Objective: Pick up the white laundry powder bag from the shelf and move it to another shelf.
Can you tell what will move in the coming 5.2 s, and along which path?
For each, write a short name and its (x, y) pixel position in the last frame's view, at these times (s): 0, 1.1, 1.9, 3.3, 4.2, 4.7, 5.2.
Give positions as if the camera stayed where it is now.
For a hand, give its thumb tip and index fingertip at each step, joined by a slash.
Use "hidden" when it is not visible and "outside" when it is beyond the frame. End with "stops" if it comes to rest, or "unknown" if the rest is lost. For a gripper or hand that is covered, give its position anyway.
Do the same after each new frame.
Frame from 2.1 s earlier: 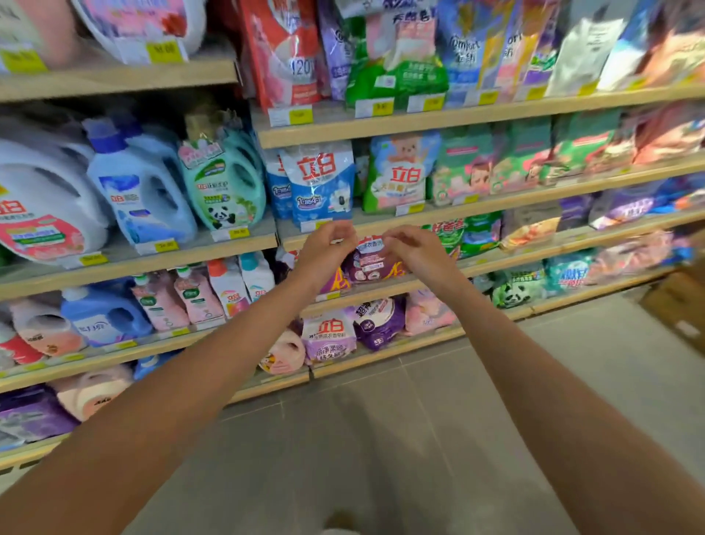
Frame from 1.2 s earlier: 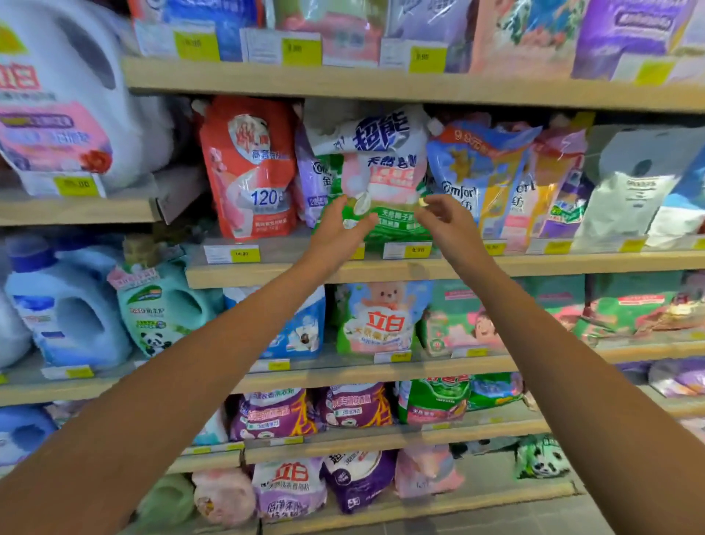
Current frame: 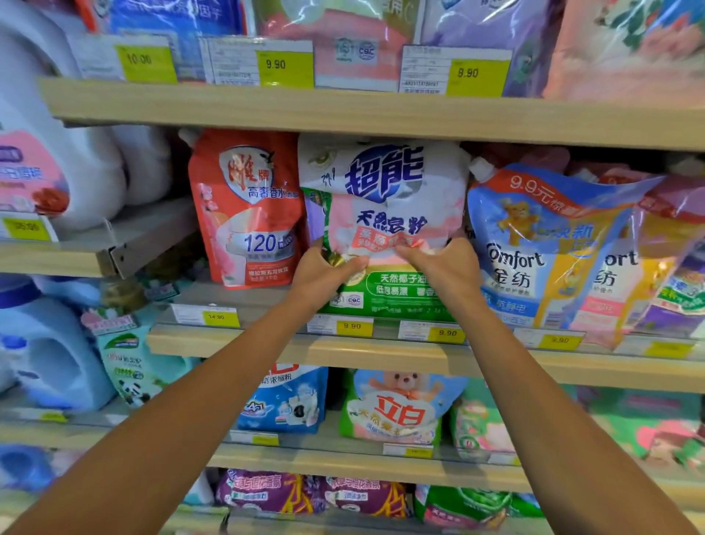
white and green laundry powder bag: (384, 225) (379, 226) (365, 251) outside outside outside outside
left hand: (368, 259)/(349, 249) (327, 228)/(317, 217) (292, 260)/(287, 241) outside outside outside outside
right hand: (393, 241)/(427, 243) (399, 215)/(428, 212) (392, 239)/(439, 224) unknown

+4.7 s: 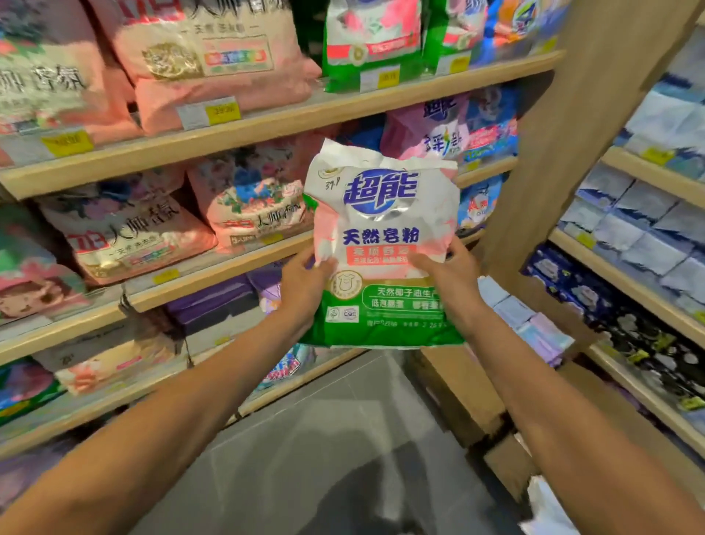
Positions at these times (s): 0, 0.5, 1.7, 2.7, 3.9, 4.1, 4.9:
white and green laundry powder bag: (382, 248) (395, 205) (387, 158) (381, 166) (373, 156) (372, 158) (367, 157)
left hand: (333, 262)/(331, 248) (360, 223)/(360, 212) (354, 165)/(354, 155) (359, 180)/(346, 178) (358, 175)/(343, 173) (365, 181)/(336, 180) (358, 190)/(339, 175)
right hand: (409, 255)/(424, 236) (416, 207)/(422, 189) (399, 150)/(402, 137) (402, 177)/(411, 171) (387, 162)/(397, 150) (389, 165)/(399, 151) (387, 185)/(389, 157)

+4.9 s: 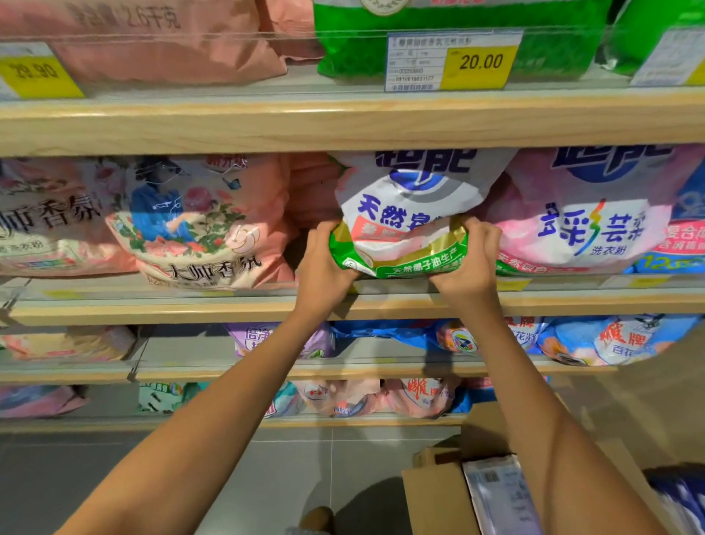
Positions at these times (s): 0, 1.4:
left hand: (373, 265)/(347, 229) (384, 243)/(349, 223)
right hand: (434, 272)/(455, 224) (423, 245)/(433, 227)

